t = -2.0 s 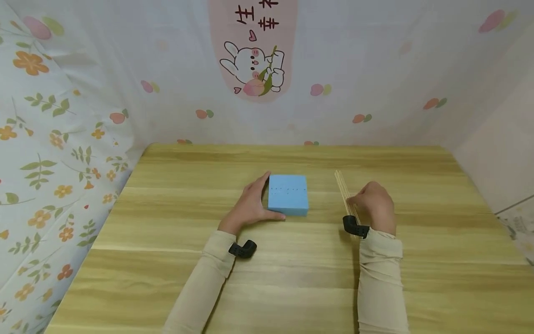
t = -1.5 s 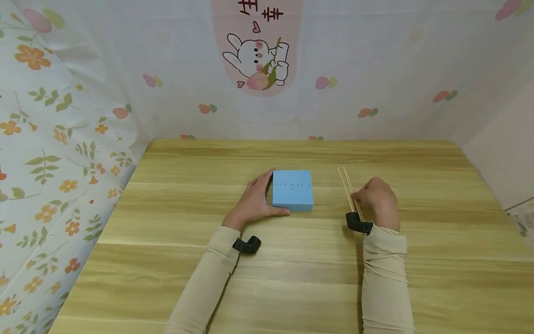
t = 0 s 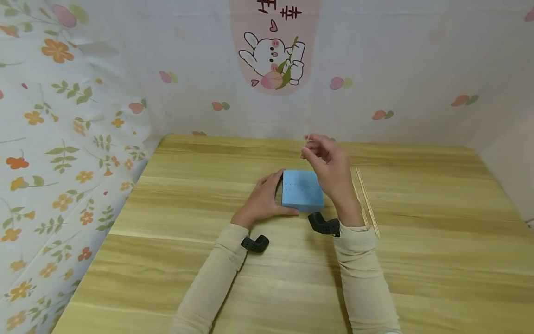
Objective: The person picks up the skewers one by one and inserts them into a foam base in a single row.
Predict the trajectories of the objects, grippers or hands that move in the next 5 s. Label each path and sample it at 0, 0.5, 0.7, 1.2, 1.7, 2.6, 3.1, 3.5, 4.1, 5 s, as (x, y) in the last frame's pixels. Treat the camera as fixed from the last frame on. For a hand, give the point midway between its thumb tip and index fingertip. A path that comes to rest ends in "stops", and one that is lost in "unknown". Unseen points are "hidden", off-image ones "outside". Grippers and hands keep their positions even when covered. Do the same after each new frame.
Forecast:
thin bamboo skewer: (307, 145) (293, 151) (292, 152) (293, 154) (288, 161) stops
thin bamboo skewer: hidden hidden hidden hidden hidden hidden hidden hidden (364, 199) (346, 159)
right hand: (305, 146) (290, 159) (290, 160) (291, 161) (288, 169) (373, 195) (371, 204) (372, 201) (371, 203) (348, 159)

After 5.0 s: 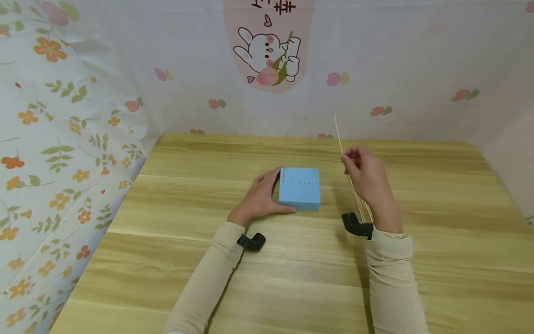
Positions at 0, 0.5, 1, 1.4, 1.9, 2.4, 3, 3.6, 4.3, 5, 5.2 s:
thin bamboo skewer: (344, 156) (295, 152) (294, 152) stops
thin bamboo skewer: hidden hidden hidden hidden hidden hidden hidden (364, 198) (363, 199) (347, 154) (328, 129)
right hand: (346, 157) (295, 157) (293, 161) (290, 165) (292, 166) (300, 163) (374, 201) (370, 204) (372, 204) (351, 156) (326, 145)

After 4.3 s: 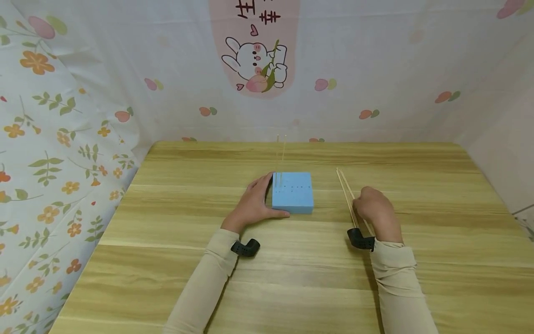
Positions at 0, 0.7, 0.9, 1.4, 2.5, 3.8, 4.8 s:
thin bamboo skewer: (355, 200) (336, 157) (317, 133) (292, 156) stops
right hand: (363, 205) (340, 158) (314, 149) (290, 164) (302, 172) unknown

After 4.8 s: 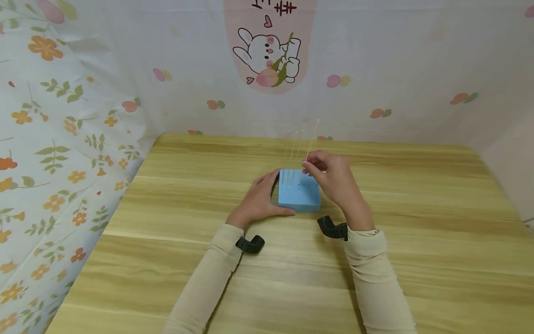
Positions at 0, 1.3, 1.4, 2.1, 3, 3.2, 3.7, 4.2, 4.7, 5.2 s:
thin bamboo skewer: hidden hidden hidden hidden (358, 202) (359, 201) (361, 181) (318, 153) (311, 156) (311, 159)
right hand: (307, 165) (307, 167) (306, 168) (339, 183) (360, 201) (362, 202) (363, 184) (319, 156) (310, 162) (310, 167)

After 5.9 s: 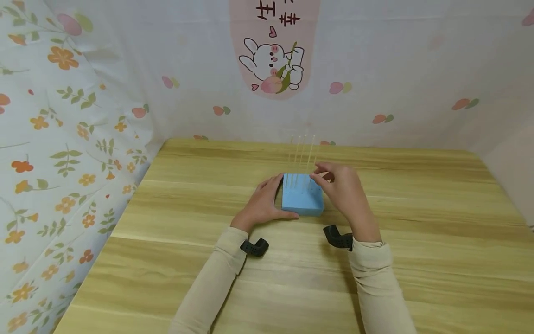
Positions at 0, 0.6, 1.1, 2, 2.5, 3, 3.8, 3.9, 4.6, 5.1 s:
thin bamboo skewer: hidden hidden (362, 208) (366, 209) (367, 210) (368, 212) (325, 153) (324, 154) (321, 161) (320, 165)
right hand: (317, 172) (373, 199) (366, 210) (370, 209) (371, 210) (376, 211) (324, 161) (322, 162) (320, 170) (318, 174)

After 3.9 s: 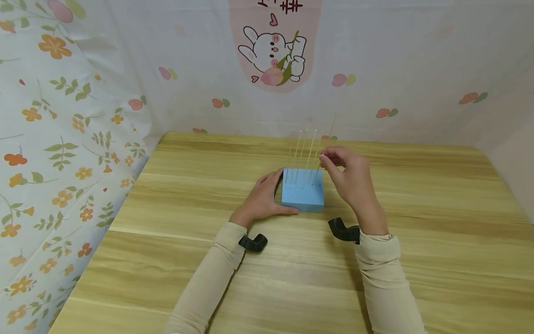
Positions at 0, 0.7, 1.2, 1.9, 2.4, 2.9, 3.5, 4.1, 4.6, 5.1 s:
thin bamboo skewer: (325, 149) (323, 156) (321, 160) stops
thin bamboo skewer: hidden hidden hidden (364, 204) (367, 207) (370, 190) (342, 144) (336, 149) (330, 154) (329, 158)
right hand: (324, 158) (321, 166) (319, 170) (376, 180) (378, 212) (374, 195) (338, 153) (333, 160) (328, 165) (328, 169)

